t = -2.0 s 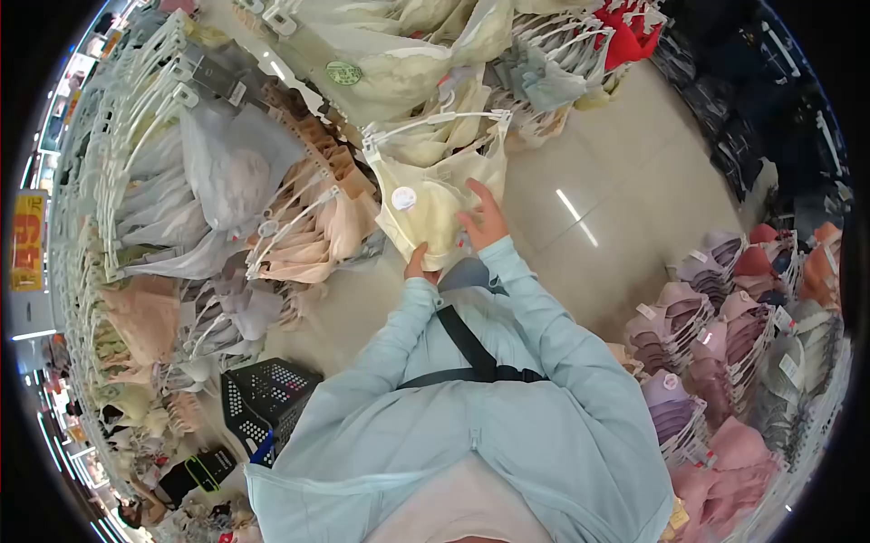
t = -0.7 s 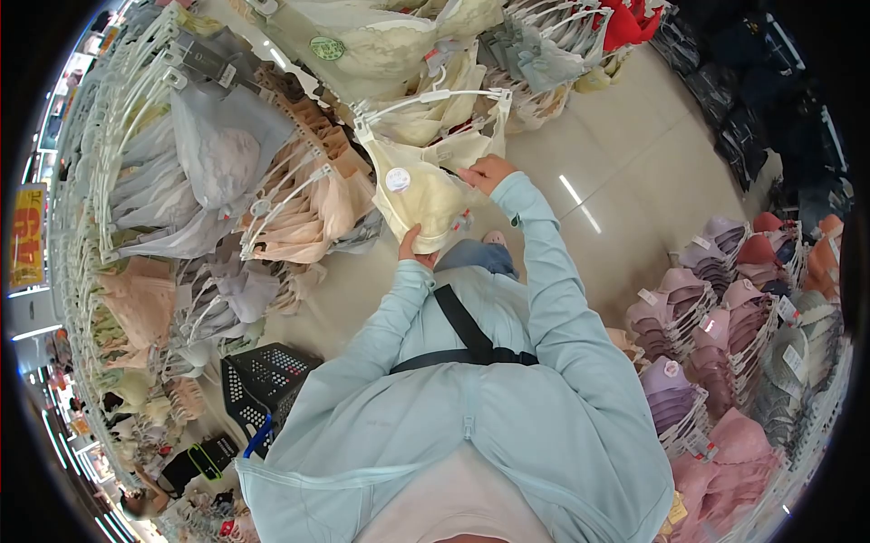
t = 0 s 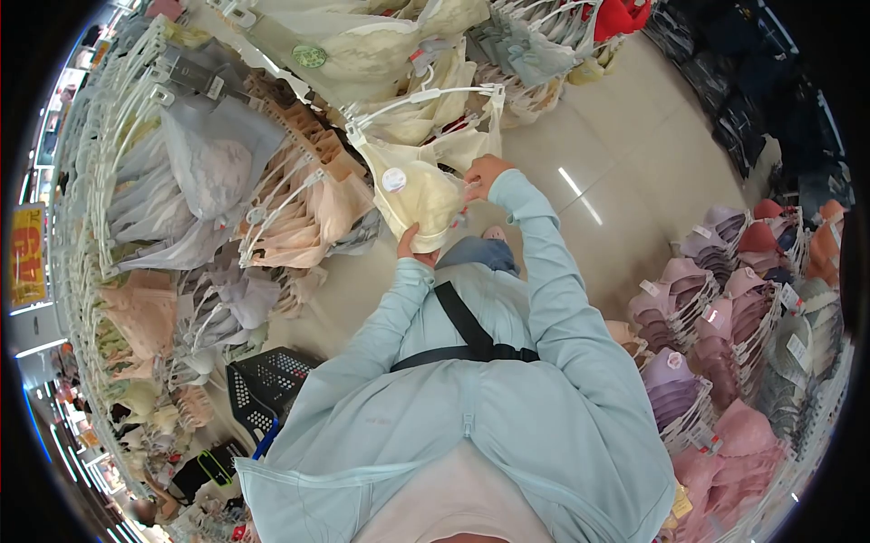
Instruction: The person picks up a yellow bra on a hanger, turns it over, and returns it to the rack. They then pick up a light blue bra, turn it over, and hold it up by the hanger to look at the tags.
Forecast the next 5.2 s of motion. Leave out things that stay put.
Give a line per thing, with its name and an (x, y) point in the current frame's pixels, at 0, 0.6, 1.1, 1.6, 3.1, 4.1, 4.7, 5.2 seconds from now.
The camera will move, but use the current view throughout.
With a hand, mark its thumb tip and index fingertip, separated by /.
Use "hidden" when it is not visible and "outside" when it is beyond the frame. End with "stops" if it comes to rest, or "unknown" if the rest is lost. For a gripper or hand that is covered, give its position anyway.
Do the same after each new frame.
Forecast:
left hand: (416, 225)/(420, 221) (415, 226)/(423, 221) (412, 226)/(420, 220) (413, 224)/(425, 218) (415, 227)/(427, 221) (421, 225)/(431, 222) (427, 222)/(437, 219) (430, 218)/(439, 218)
right hand: (467, 195)/(470, 183) (459, 190)/(456, 172) (455, 186)/(454, 179) (454, 173)/(454, 169) (450, 170)/(454, 185) (455, 167)/(462, 183) (462, 167)/(480, 181) (467, 162)/(482, 176)

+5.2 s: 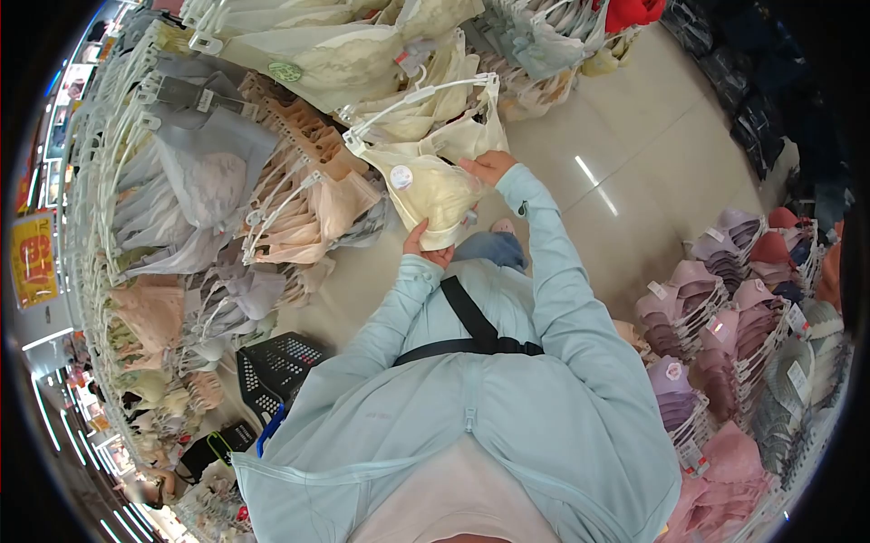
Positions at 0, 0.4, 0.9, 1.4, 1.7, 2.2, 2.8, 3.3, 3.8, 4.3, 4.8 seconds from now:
pale yellow bra on a hanger: (436, 166) (434, 166) (434, 165) (434, 162) (434, 164) (432, 164) (436, 162) (435, 122) stops
pale mint-blue bra on a hanger: (549, 48) (549, 48) (549, 48) (549, 48) (549, 48) (549, 48) (549, 48) (549, 48) (549, 48) (549, 48) (572, 35)
left hand: (425, 220)/(436, 220) (422, 219)/(433, 216) (423, 219)/(434, 215) (420, 216)/(431, 212) (421, 216)/(432, 214) (419, 218)/(431, 214) (423, 215)/(434, 213) (426, 215)/(437, 217) (453, 168)/(462, 165) (459, 175)/(466, 167) (530, 142)/(531, 134)
right hand: (461, 165)/(479, 178) (457, 164)/(471, 185) (459, 165)/(484, 181) (461, 174)/(464, 173) (463, 171)/(460, 170) (462, 173)/(458, 171) (460, 173)/(460, 171) (487, 157)/(487, 141) (553, 119)/(559, 110) (583, 81)/(593, 63) (583, 54)/(577, 42)

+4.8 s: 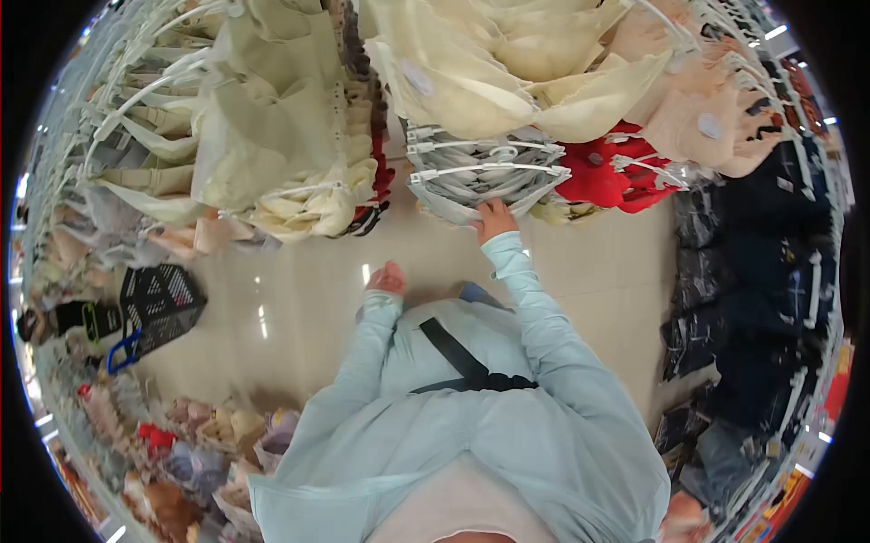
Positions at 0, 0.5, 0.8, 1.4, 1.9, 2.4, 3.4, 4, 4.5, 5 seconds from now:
pale mint-blue bra on a hanger: (483, 198) (471, 240) (478, 251) (486, 260) (482, 270) (462, 236) (403, 235) hidden hidden hidden
left hand: (377, 272)/(385, 264) (484, 274)/(480, 262) (486, 283)/(472, 271) (488, 290)/(476, 278) (492, 296)/(480, 281) (455, 333)/(461, 316) (325, 350)/(334, 337) (289, 420)/(290, 409) (274, 414)/(273, 403) (268, 445)/(272, 447)
right hand: (477, 224)/(481, 209) (490, 244)/(494, 241) (504, 253)/(512, 250) (506, 253)/(508, 262) (511, 268)/(510, 272) (492, 244)/(500, 230) (338, 279)/(339, 250) (253, 343)/(256, 326) (226, 351)/(226, 338) (203, 331)/(207, 320)

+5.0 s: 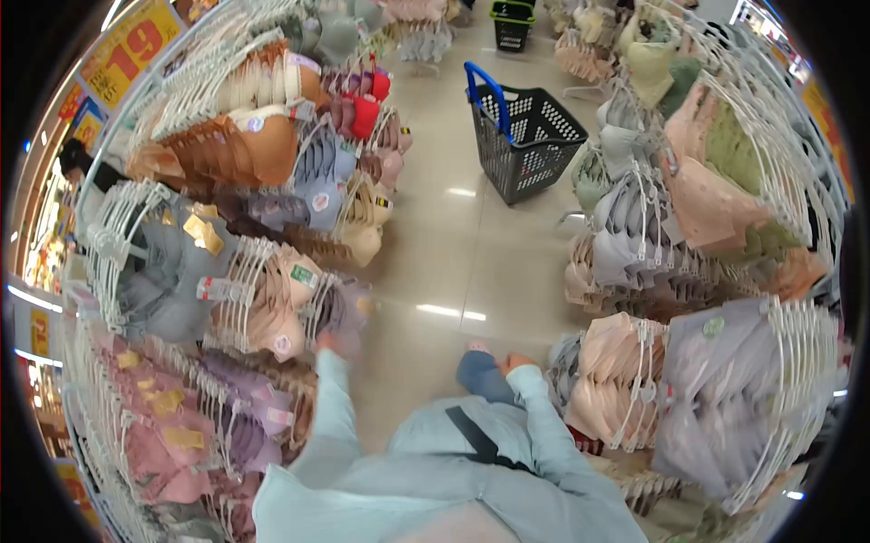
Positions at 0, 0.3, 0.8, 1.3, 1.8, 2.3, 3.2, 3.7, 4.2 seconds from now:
periwinkle blue bra on a hanger: (326, 187) (326, 187) (326, 187) (326, 187) (335, 192) (332, 184) (346, 205) (356, 205) (362, 206)
left hand: (338, 335)/(335, 337) (296, 327)/(298, 325) (326, 329)/(325, 330) (294, 275)/(293, 274) (314, 213)/(303, 217) (334, 196)/(301, 206) (338, 213)/(326, 224) (333, 188)/(328, 198) (321, 186)/(320, 189)
right hand: (498, 364)/(508, 365) (500, 333)/(506, 341) (470, 317)/(475, 327) (434, 287)/(432, 295) (353, 213)/(349, 221) (382, 160)/(378, 167) (363, 163)/(370, 181) (348, 163)/(348, 193) (354, 171)/(361, 196)

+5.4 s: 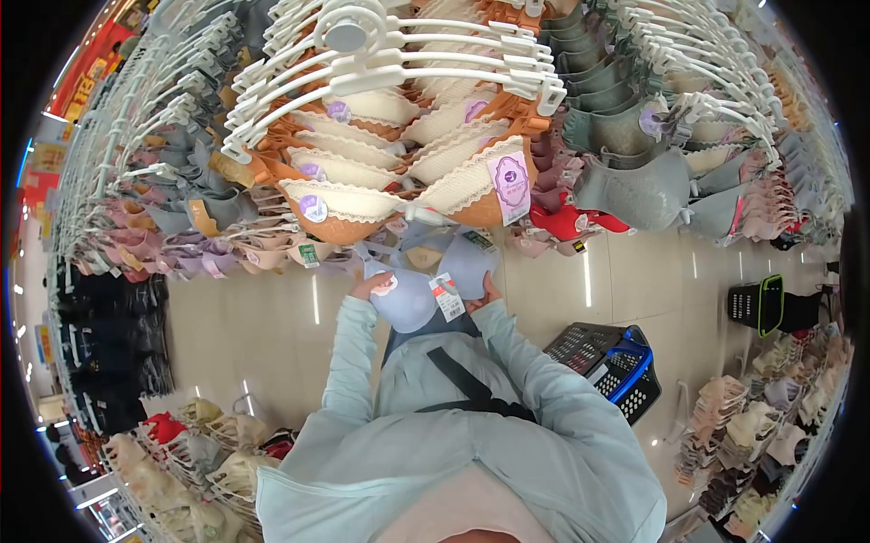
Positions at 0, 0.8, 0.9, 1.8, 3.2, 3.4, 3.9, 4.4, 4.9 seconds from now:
periwinkle blue bra on a hanger: (435, 281) (421, 273) (419, 271) (428, 265) (435, 273) (430, 273) (428, 272) (440, 271) (449, 267)
left hand: (387, 274)/(389, 277) (367, 273)/(365, 265) (363, 275)/(360, 265) (384, 279)/(407, 287) (390, 281)/(415, 276) (382, 281)/(409, 277) (384, 280)/(406, 283) (397, 277)/(418, 283) (406, 279)/(423, 281)
right hand: (490, 272)/(476, 272) (483, 272)/(472, 272) (483, 273)/(471, 272) (474, 278)/(460, 279) (486, 292)/(471, 293) (482, 294)/(467, 291) (486, 293)/(472, 288) (497, 295)/(481, 293) (504, 278)/(488, 283)

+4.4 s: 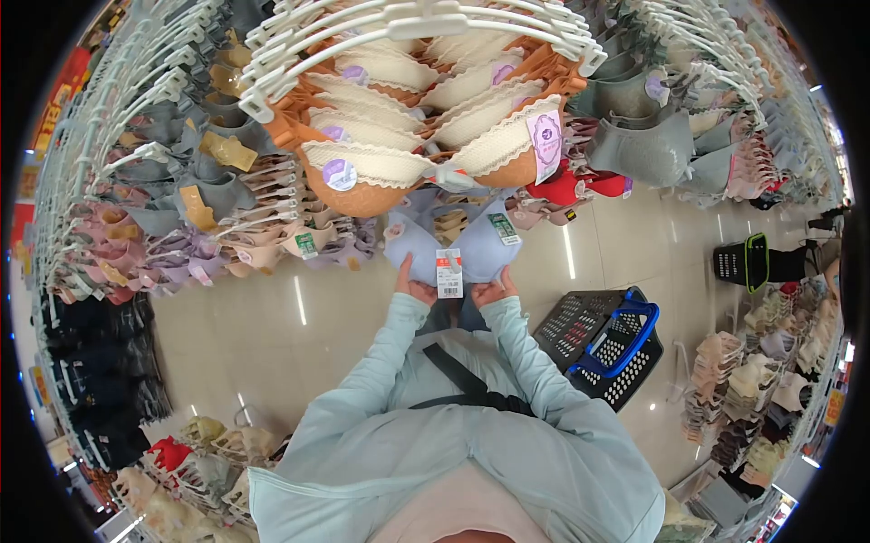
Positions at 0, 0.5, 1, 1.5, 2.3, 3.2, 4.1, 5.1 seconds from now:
right hand: (510, 264)/(493, 264) (515, 247)/(499, 254) (511, 251)/(495, 257) (505, 259)/(486, 265) (508, 255)/(493, 260) (516, 258)/(498, 261) (527, 256)/(508, 257) (515, 256)/(498, 258)

